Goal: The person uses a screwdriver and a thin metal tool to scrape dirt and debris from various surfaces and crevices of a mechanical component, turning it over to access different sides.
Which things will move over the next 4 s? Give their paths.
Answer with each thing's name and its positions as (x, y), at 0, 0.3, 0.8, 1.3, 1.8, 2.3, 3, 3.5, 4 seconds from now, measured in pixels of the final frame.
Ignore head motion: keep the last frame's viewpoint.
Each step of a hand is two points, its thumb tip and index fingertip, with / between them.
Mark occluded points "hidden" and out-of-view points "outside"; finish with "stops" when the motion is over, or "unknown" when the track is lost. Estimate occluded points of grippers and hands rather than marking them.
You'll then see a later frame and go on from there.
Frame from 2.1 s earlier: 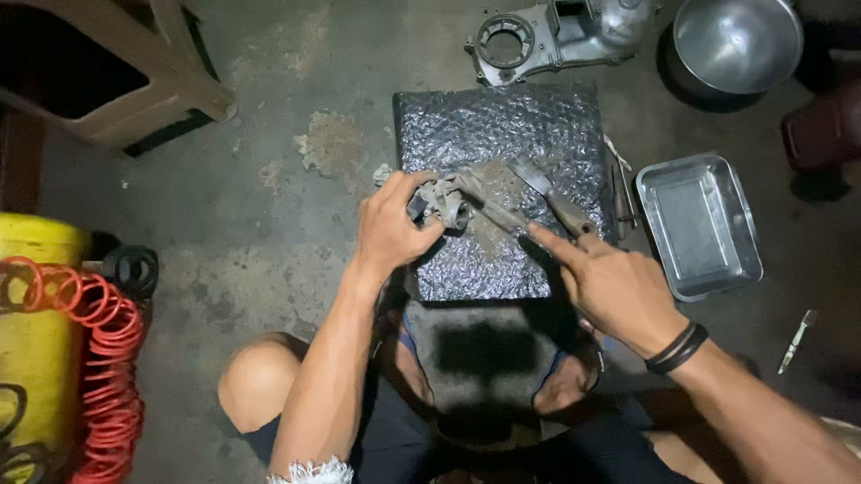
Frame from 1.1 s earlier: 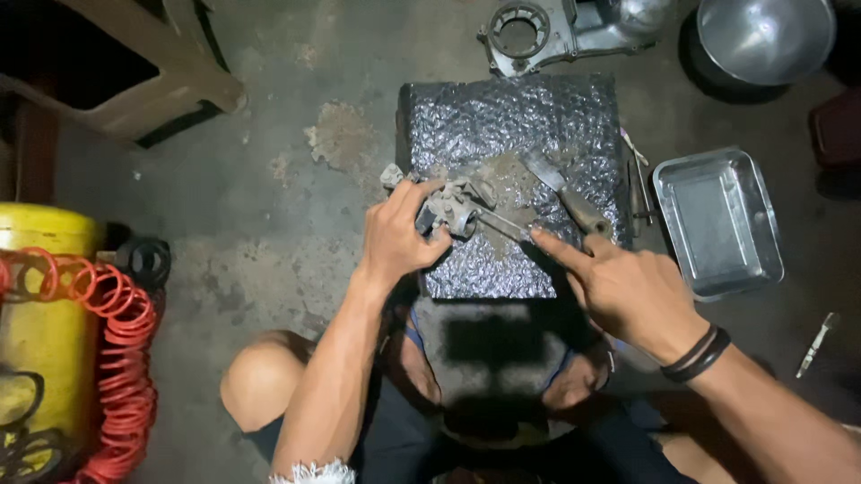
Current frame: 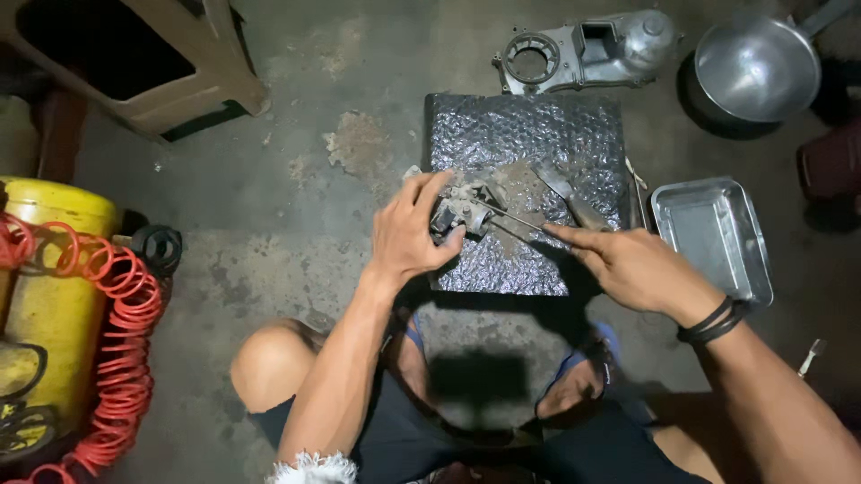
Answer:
dirty metal intake manifold with throttle body: (461, 211) (458, 213) (474, 217) (470, 191) (479, 180) (469, 174) (473, 178) (478, 179) (481, 179)
long screwdriver with dark handle: (538, 229) (540, 229) (544, 233) (571, 205) (582, 247) (558, 241) (544, 226) (534, 209) (522, 188)
left hand: (467, 236)/(451, 175) (447, 181)/(432, 149) (508, 209)/(497, 188) (466, 185)/(462, 162) (479, 147)/(452, 175) (467, 133)/(444, 169) (472, 136)/(443, 171) (474, 146)/(458, 164) (481, 139)/(460, 161)
right hand: (580, 255)/(550, 232) (580, 254)/(551, 231) (582, 260)/(554, 235) (612, 239)/(581, 198) (607, 296)/(596, 253) (590, 296)/(575, 251) (581, 270)/(564, 236) (563, 251)/(543, 217) (547, 235)/(528, 201)

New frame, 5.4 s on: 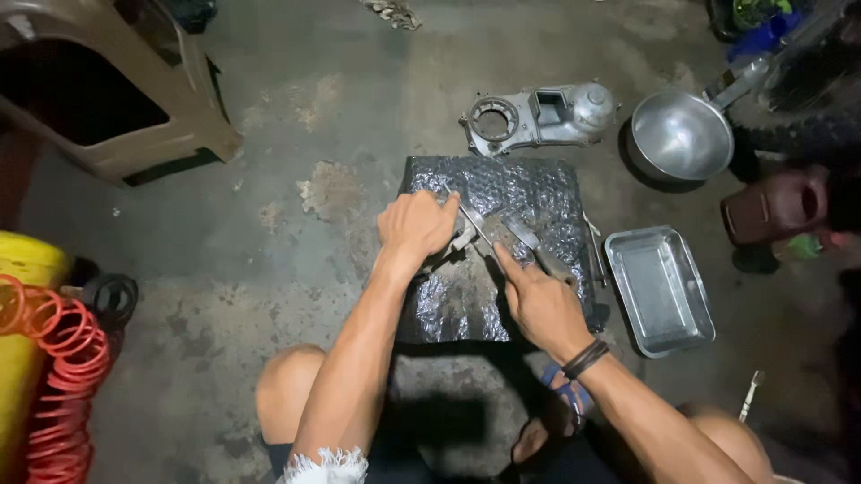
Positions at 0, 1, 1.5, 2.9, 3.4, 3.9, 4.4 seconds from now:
long screwdriver with dark handle: (490, 242) (540, 271) (539, 297) (541, 273) (533, 268) stops
left hand: (458, 199)/(435, 219) (477, 247)/(429, 192) (472, 262)/(441, 202) stops
right hand: (512, 285)/(494, 249) (576, 313)/(558, 274) (572, 346)/(555, 306) (580, 318)/(557, 280) (565, 305)/(546, 271) (576, 306)/(550, 269) (571, 297)/(547, 261)

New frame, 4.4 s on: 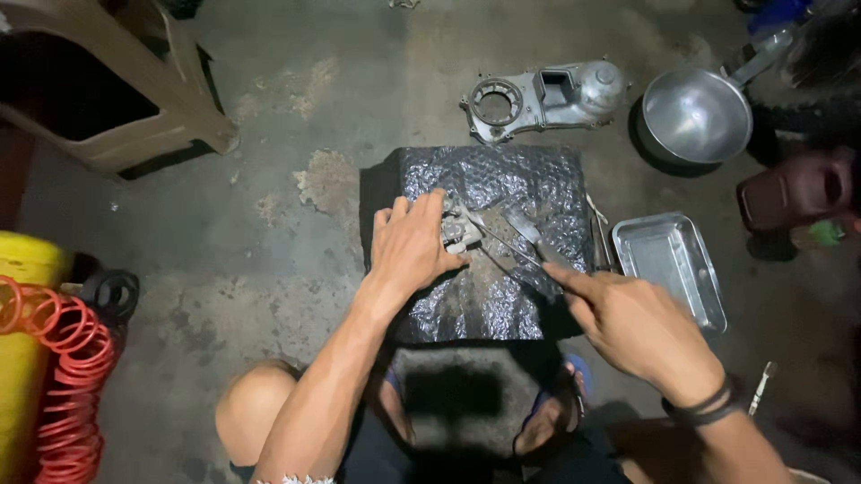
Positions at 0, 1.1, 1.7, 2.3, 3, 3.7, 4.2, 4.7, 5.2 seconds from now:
long screwdriver with dark handle: (537, 262) (547, 259) (552, 257) (573, 214) (557, 253) (568, 288) (568, 289) (557, 261) (594, 222)
right hand: (572, 298)/(547, 259) (594, 292)/(558, 261) (600, 289)/(560, 256) (609, 240)/(591, 211) (562, 234)/(552, 230) (564, 267)/(559, 269) (559, 272)/(556, 270) (571, 239)/(556, 236) (626, 251)/(613, 224)

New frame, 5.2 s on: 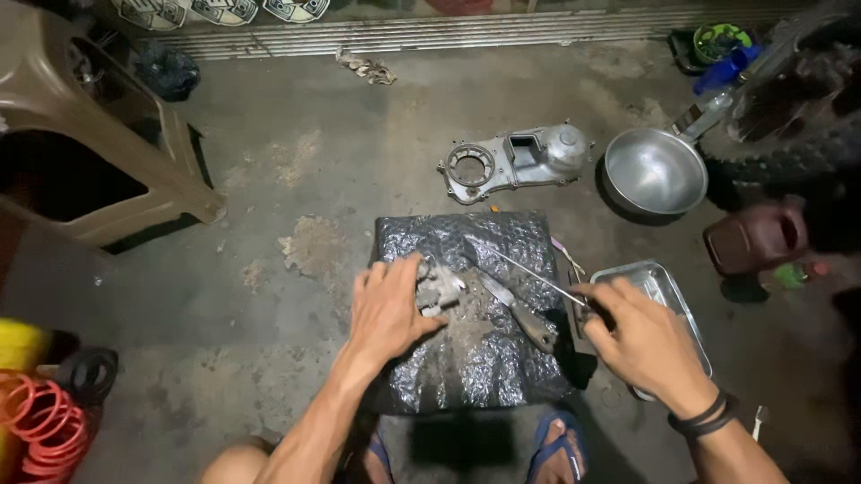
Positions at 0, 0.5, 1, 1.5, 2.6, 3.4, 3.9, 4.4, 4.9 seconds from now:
dirty metal intake manifold with throttle body: (435, 286) (426, 275) (422, 271) (422, 271) (424, 265) (424, 265) (425, 266) (427, 279) (418, 276)
long screwdriver with dark handle: (558, 289) (522, 317) (504, 318) (508, 317) (498, 311) (496, 307) (496, 309) (516, 317) (505, 318)
left hand: (441, 324)/(419, 259) (436, 306)/(408, 249) (435, 302)/(405, 246) (436, 303)/(405, 246) (442, 294)/(404, 245) (436, 295)/(400, 243) (442, 293)/(402, 244) (443, 311)/(418, 254) (432, 304)/(407, 250)
right hand: (590, 317)/(576, 290) (556, 357)/(542, 325) (529, 355)/(516, 323) (535, 359)/(523, 326) (524, 356)/(509, 314) (520, 346)/(507, 322) (523, 351)/(507, 314) (546, 356)/(535, 323) (529, 359)/(521, 324)

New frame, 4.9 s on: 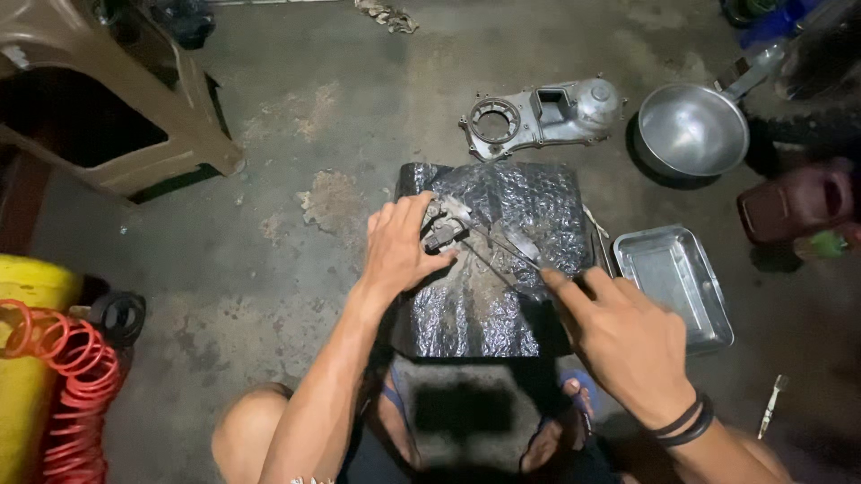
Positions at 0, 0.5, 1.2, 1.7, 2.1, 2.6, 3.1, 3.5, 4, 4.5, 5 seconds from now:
dirty metal intake manifold with throttle body: (443, 225) (444, 221) (449, 228) (446, 224) (447, 224) (450, 228) (449, 228) (458, 236) (453, 233) (450, 231) (428, 223)
long screwdriver with dark handle: (534, 265) (527, 246) (552, 251) (522, 250) (527, 249) (543, 252) (541, 267) (556, 268) (547, 275) (559, 274) (576, 268)
left hand: (456, 254)/(432, 198) (455, 251)/(438, 192) (454, 262)/(443, 199) (457, 252)/(445, 194) (455, 251)/(444, 193) (456, 261)/(449, 197) (456, 261)/(449, 195) (460, 268)/(462, 206) (454, 270)/(445, 199) (453, 266)/(442, 205) (453, 257)/(415, 192)
right hand: (558, 306)/(551, 272) (546, 278)/(541, 249) (577, 274)/(571, 254) (572, 287)/(541, 257) (545, 275)/(545, 258) (569, 256)/(559, 257) (583, 306)/(561, 279) (580, 280)/(565, 266) (573, 307)/(561, 277) (582, 304)/(575, 276) (621, 313)/(609, 279)

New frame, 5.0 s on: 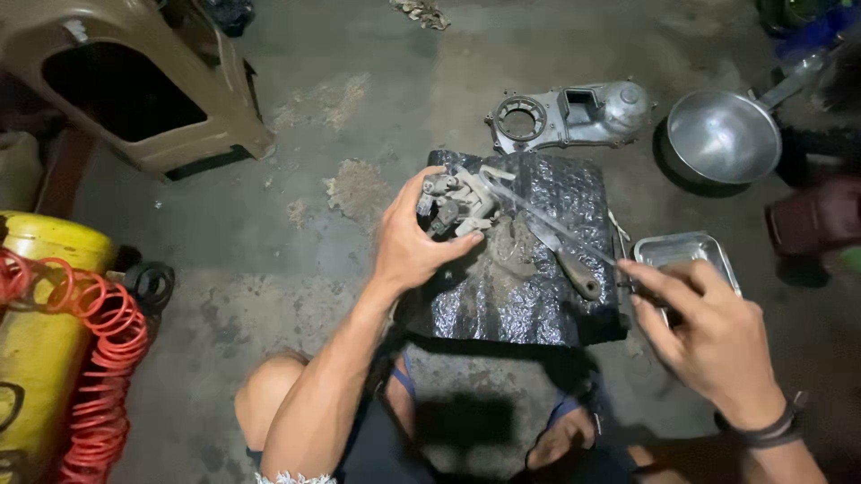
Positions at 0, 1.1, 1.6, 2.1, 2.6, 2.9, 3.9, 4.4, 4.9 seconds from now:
dirty metal intake manifold with throttle body: (453, 202) (453, 198) (463, 208) (465, 200) (457, 186) (460, 185) (469, 219) (458, 227) (455, 224)
long screwdriver with dark handle: (596, 254) (554, 255) (564, 260) (561, 260) (586, 266) (659, 216) (549, 246) (567, 272) (560, 269)
left hand: (476, 235)/(443, 171) (477, 232)/(434, 176) (480, 242)/(451, 185) (477, 246)/(462, 183) (459, 200)/(473, 190) (482, 215)/(437, 158) (445, 195)/(467, 211) (420, 203)/(484, 229) (416, 202)/(470, 230)
right hand: (639, 300)/(629, 265) (582, 304)/(577, 269) (590, 301)/(585, 271) (586, 295)/(576, 262) (617, 291)/(600, 274) (674, 269)/(675, 232) (563, 292)/(555, 259) (603, 316)/(597, 286) (592, 310)/(580, 282)

